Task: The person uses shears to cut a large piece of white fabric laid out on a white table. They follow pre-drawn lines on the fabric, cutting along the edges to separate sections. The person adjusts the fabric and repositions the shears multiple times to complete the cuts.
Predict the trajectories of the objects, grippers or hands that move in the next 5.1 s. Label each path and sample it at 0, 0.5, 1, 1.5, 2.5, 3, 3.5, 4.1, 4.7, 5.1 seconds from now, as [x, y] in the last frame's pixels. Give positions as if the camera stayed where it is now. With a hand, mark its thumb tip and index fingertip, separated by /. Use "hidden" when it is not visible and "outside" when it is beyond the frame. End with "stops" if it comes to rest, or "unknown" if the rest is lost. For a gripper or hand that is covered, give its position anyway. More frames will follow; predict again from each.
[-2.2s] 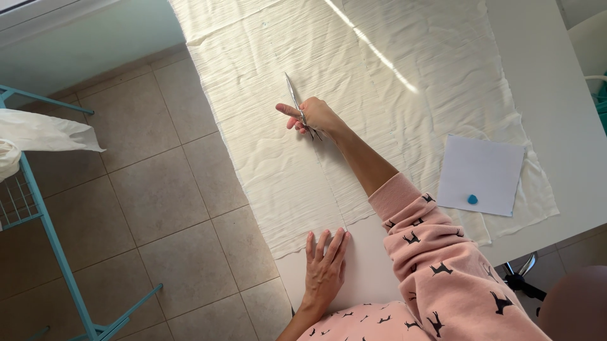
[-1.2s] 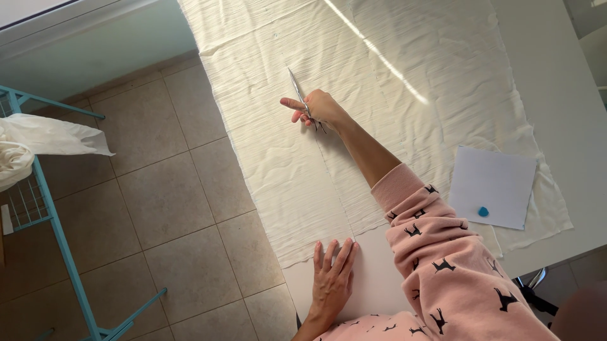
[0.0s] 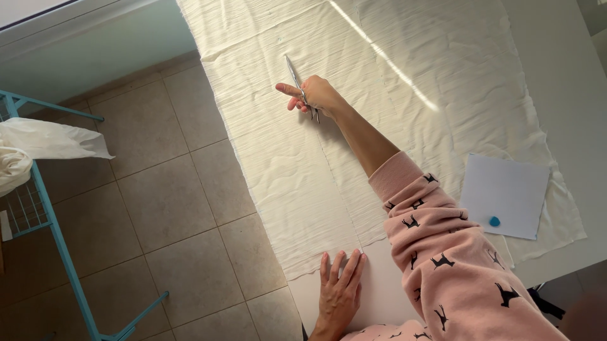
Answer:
silver metal shears: [301, 90] [296, 77] [292, 66] [291, 59] [413, 233] [267, 268] [322, 142] [292, 60] [286, 49] [284, 44]
left hand: [356, 281]/[363, 256] [355, 279]/[362, 254] [355, 279]/[363, 255] [357, 279]/[362, 254] [349, 301]/[356, 285] [173, 291]/[181, 273] [251, 180]/[269, 165] [274, 97]/[293, 90] stops
right hand: [276, 86]/[292, 108] [271, 76]/[288, 100] [269, 62]/[284, 91] [266, 55]/[282, 81] [389, 239]/[406, 230] [250, 276]/[260, 266] [307, 149]/[313, 144] [281, 73]/[287, 75] [275, 64]/[283, 62] [273, 57]/[279, 59]

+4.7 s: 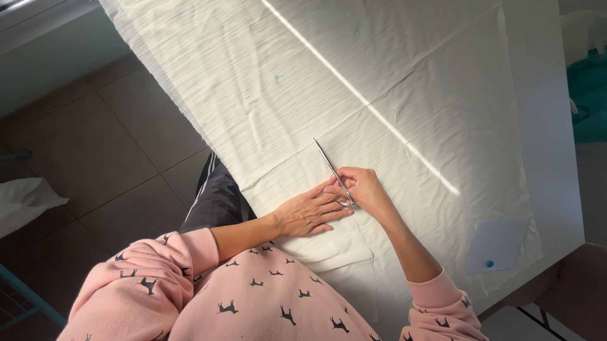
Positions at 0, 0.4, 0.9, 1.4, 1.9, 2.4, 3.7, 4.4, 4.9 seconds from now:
silver metal shears: [334, 171] [333, 169] [326, 160] [322, 152] [317, 141] [310, 128] [299, 111] [390, 274] [374, 299]
left hand: [331, 230]/[349, 212] [330, 227]/[348, 210] [328, 227]/[347, 210] [327, 226]/[347, 210] [326, 225]/[346, 209] [326, 225]/[346, 208] [325, 223]/[345, 207] [336, 225]/[359, 207] [337, 227]/[360, 204]
right hand: [328, 193]/[333, 186] [326, 188]/[329, 185] [316, 178]/[320, 177] [312, 173]/[318, 174] [307, 164]/[314, 167] [299, 153]/[308, 155] [286, 132]/[297, 137] [367, 264]/[393, 257] [358, 282]/[387, 294]

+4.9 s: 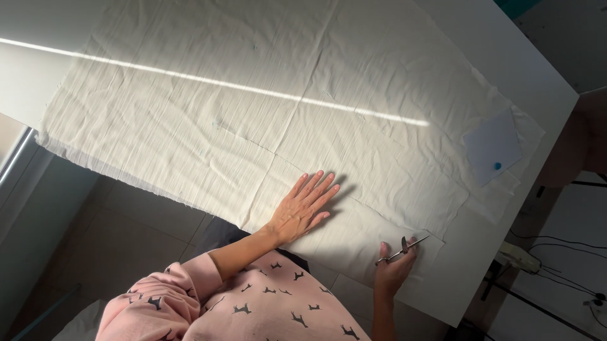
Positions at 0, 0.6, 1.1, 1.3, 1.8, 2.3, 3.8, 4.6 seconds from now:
silver metal shears: [402, 250] [318, 252] [155, 240] [154, 238] [157, 226] [154, 228] [165, 204] [167, 190]
left hand: [328, 211]/[335, 182] [156, 132]/[145, 97] [150, 195]/[158, 202] [157, 196]/[161, 203] [162, 201]/[164, 204] [162, 200]/[163, 204] [165, 200]/[158, 203] [164, 198]/[147, 209]
right hand: [382, 244]/[412, 240] [291, 241]/[314, 237] [132, 248]/[140, 246] [130, 245]/[139, 242] [136, 231]/[139, 233] [133, 232]/[133, 244] [143, 206]/[143, 221] [145, 189]/[147, 205]

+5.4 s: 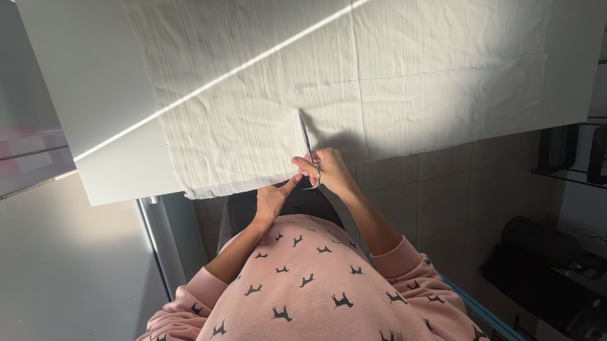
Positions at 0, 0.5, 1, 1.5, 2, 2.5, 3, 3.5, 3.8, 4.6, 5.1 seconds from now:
silver metal shears: [309, 150] [304, 134] [302, 127] [306, 121] [303, 114] [298, 96] [296, 84] [295, 72] [294, 64] [289, 46] [287, 28]
left hand: [307, 176]/[294, 186] [306, 176]/[292, 179] [303, 183]/[287, 181] [281, 142]/[284, 120] [284, 144]/[285, 114] [281, 141]/[283, 112] stops
right hand: [294, 160]/[302, 172] [289, 148]/[297, 160] [286, 136]/[294, 150] [289, 130]/[297, 144] [288, 130]/[304, 144] [283, 116]/[298, 130] [282, 103]/[298, 115] [279, 82]/[287, 100] [277, 76]/[285, 94] [272, 56]/[281, 75] [268, 38]/[276, 59]

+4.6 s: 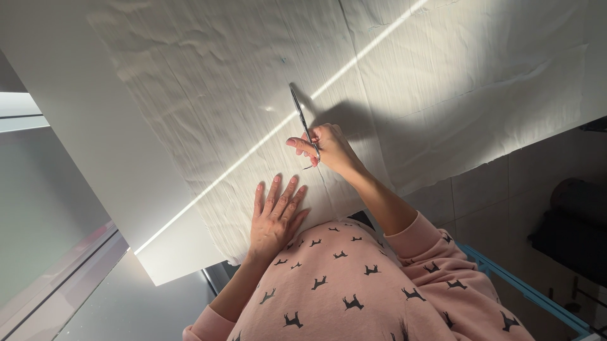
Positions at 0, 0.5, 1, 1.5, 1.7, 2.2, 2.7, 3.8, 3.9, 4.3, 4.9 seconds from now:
silver metal shears: [304, 125] [299, 110] [298, 102] [299, 106] [353, 113] [425, 36] [422, 15] [400, 25] [394, 28] [386, 30] [377, 33]
left hand: [310, 208]/[307, 185] [310, 207]/[308, 185] [311, 207]/[308, 184] [310, 211]/[308, 186] [312, 209]/[306, 183] [418, 105]/[420, 67] [411, 95]/[411, 60] [405, 102]/[407, 69] stops
right hand: [290, 141]/[301, 152] [283, 127]/[293, 138] [281, 117]/[293, 131] [286, 122]/[298, 134] [343, 138]/[347, 130] [438, 59]/[436, 43] [442, 40]/[441, 22] [422, 49]/[424, 27] [418, 52]/[420, 28] [407, 54]/[409, 32] [399, 55]/[403, 31]

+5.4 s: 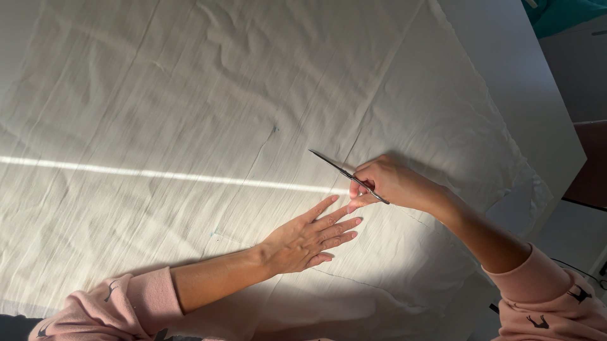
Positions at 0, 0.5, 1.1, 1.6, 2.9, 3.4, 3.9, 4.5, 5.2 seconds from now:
silver metal shears: [350, 176] [343, 171] [331, 162] [325, 155] [320, 147] [318, 126] [322, 125] [339, 210] [255, 186]
left hand: [326, 257]/[349, 233] [325, 257]/[349, 233] [326, 257]/[350, 233] [325, 257]/[350, 234] [324, 262]/[349, 240] [324, 263]/[349, 240] [324, 262]/[348, 240] [320, 280]/[345, 253] [250, 150]/[267, 104]
right hand: [353, 207]/[363, 195] [346, 203]/[356, 193] [334, 199]/[344, 187] [328, 193]/[336, 176] [325, 188]/[343, 168] [339, 161]/[354, 130] [346, 152]/[357, 129] [323, 238]/[337, 240] [241, 183]/[227, 198]

